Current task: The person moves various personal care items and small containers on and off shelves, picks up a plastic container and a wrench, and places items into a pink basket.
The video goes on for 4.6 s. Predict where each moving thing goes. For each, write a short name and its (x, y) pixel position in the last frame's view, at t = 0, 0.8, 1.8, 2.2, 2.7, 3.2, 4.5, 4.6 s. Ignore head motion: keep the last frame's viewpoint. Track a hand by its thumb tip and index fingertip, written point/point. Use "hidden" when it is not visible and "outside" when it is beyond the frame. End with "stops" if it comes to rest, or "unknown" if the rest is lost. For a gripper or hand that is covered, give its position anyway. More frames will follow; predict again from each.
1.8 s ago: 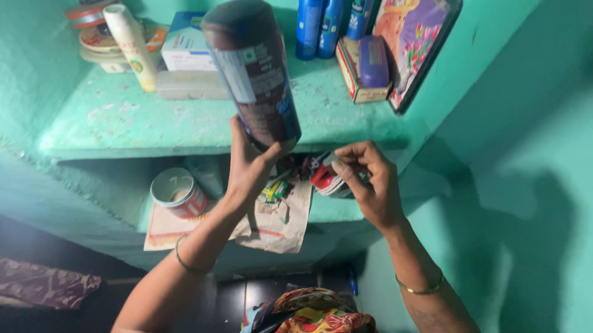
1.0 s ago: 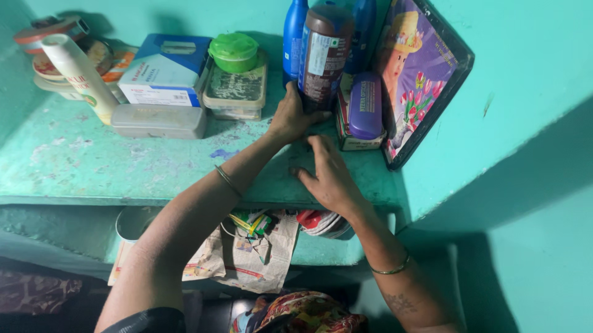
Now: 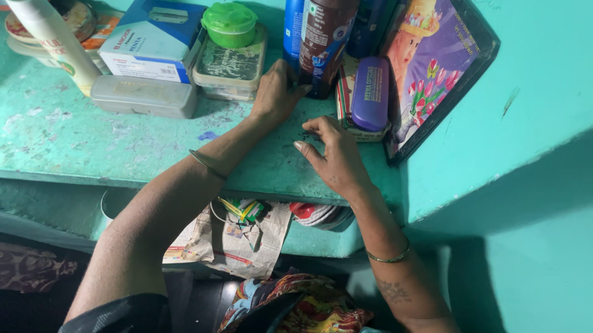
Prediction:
brown plastic bottle: (324, 39) (321, 38) (300, 52) (300, 52) (300, 52) (300, 52) hidden hidden
left hand: (306, 88)/(288, 77) (313, 89)/(298, 79) (284, 160)/(283, 137) (267, 203)/(264, 188) outside outside outside outside
right hand: (297, 143)/(306, 126) (296, 142)/(306, 129) (321, 132)/(320, 128) (369, 264)/(368, 256) outside outside outside outside

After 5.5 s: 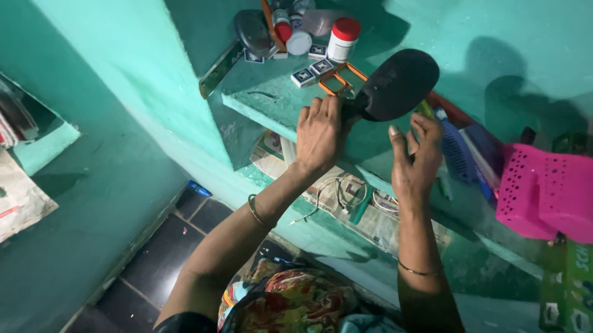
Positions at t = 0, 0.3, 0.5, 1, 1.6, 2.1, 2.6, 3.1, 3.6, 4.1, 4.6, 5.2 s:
black side-view mirror: (397, 86) (370, 64) (293, 73) (164, 147) (35, 189) outside outside outside outside outside outside outside
left hand: (358, 119)/(339, 106) (322, 114)/(310, 104) (267, 136)/(268, 126) (149, 205)/(165, 213) (35, 248)/(61, 247) outside outside outside outside outside outside outside
right hand: (393, 132)/(415, 117) (386, 132)/(403, 119) (384, 133)/(396, 122) (391, 140)/(402, 135) (375, 151)/(384, 147) (56, 229)/(59, 203) outside outside outside outside outside outside

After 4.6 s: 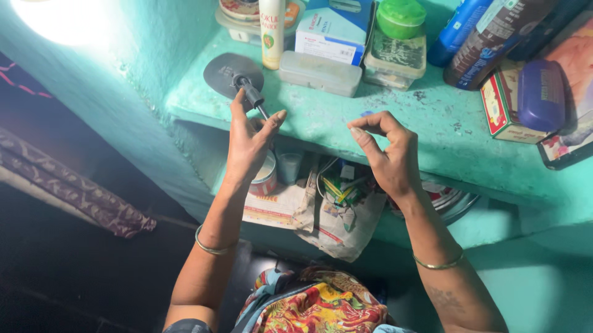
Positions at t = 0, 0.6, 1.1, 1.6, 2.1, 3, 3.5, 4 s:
black side-view mirror: (234, 78) (229, 58) (233, 53) (235, 55) (235, 55) hidden hidden hidden
left hand: (282, 115)/(245, 89) (262, 90)/(250, 70) (261, 94)/(251, 65) (264, 98)/(247, 62) (342, 183)/(327, 139) outside outside outside
right hand: (355, 129)/(356, 125) (358, 106)/(361, 106) (371, 103)/(371, 104) (378, 103)/(379, 105) (403, 203)/(413, 190) outside outside outside

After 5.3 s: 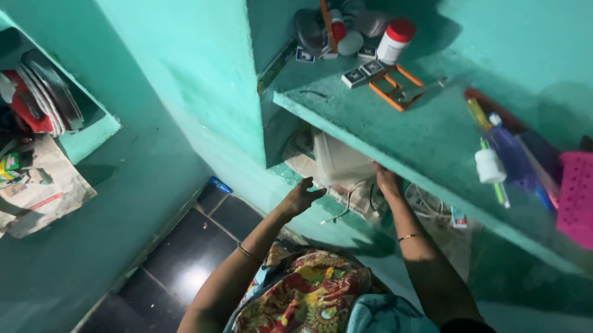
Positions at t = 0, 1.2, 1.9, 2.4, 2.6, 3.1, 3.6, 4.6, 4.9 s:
large translucent plastic container: (343, 161) (337, 170) (323, 202) (238, 237) (206, 250) (132, 312) outside outside outside
left hand: (322, 192)/(309, 179) (317, 168)/(304, 166) (297, 205)/(287, 203) (209, 268)/(210, 253) (180, 293)/(180, 273) outside outside outside outside
right hand: (373, 156)/(380, 148) (360, 172)/(359, 171) (356, 218)/(356, 212) (281, 237)/(287, 233) (250, 241)/(254, 233) (174, 297)/(174, 282) (112, 332)/(124, 299) (53, 136)/(52, 134) (34, 137)/(31, 123)

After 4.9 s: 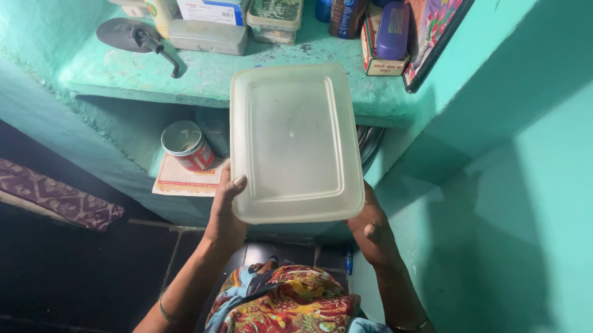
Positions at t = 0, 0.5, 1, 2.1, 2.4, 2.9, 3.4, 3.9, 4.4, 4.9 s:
large translucent plastic container: (296, 143) (258, 103) (233, 91) (238, 90) (236, 89) (232, 84) (231, 84) (241, 82) (247, 81) (230, 87)
small round green container: hidden outside outside outside outside (324, 51) stops
left hand: (239, 180)/(247, 154) (206, 139)/(211, 119) (179, 128)/(183, 106) (177, 121)/(185, 108) (177, 120)/(185, 107) (177, 118)/(187, 104) (180, 119)/(187, 106) (197, 126)/(191, 106) (204, 131)/(193, 105) (187, 124)/(177, 105)
right hand: (369, 227)/(350, 175) (318, 177)/(319, 148) (301, 23)/outside outside outside (308, 69)/(337, 34) (318, 66)/(336, 39) (310, 131)/(308, 115) (309, 127)/(309, 134) (275, 120)/(282, 105)

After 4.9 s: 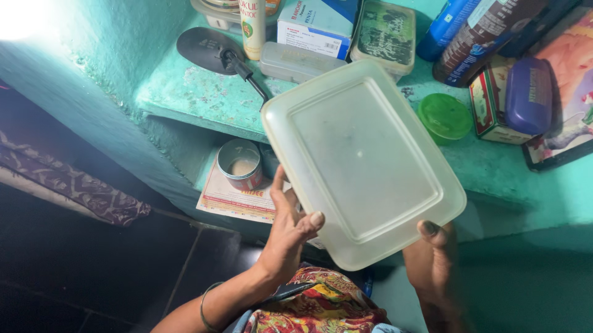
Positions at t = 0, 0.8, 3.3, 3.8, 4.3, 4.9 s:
large translucent plastic container: (362, 164) (223, 179) (215, 174) (206, 172) (210, 176) (213, 178)
white talcum powder bottle: (253, 26) (253, 26) outside outside outside outside
left hand: (320, 214)/(283, 163) (190, 238)/(182, 194) (183, 222)/(183, 194) (175, 225)/(176, 194) (176, 229)/(176, 194) (181, 228)/(181, 201)
right hand: (427, 225)/(413, 187) (331, 182)/(327, 134) outside (260, 82)/(265, 51) outside outside

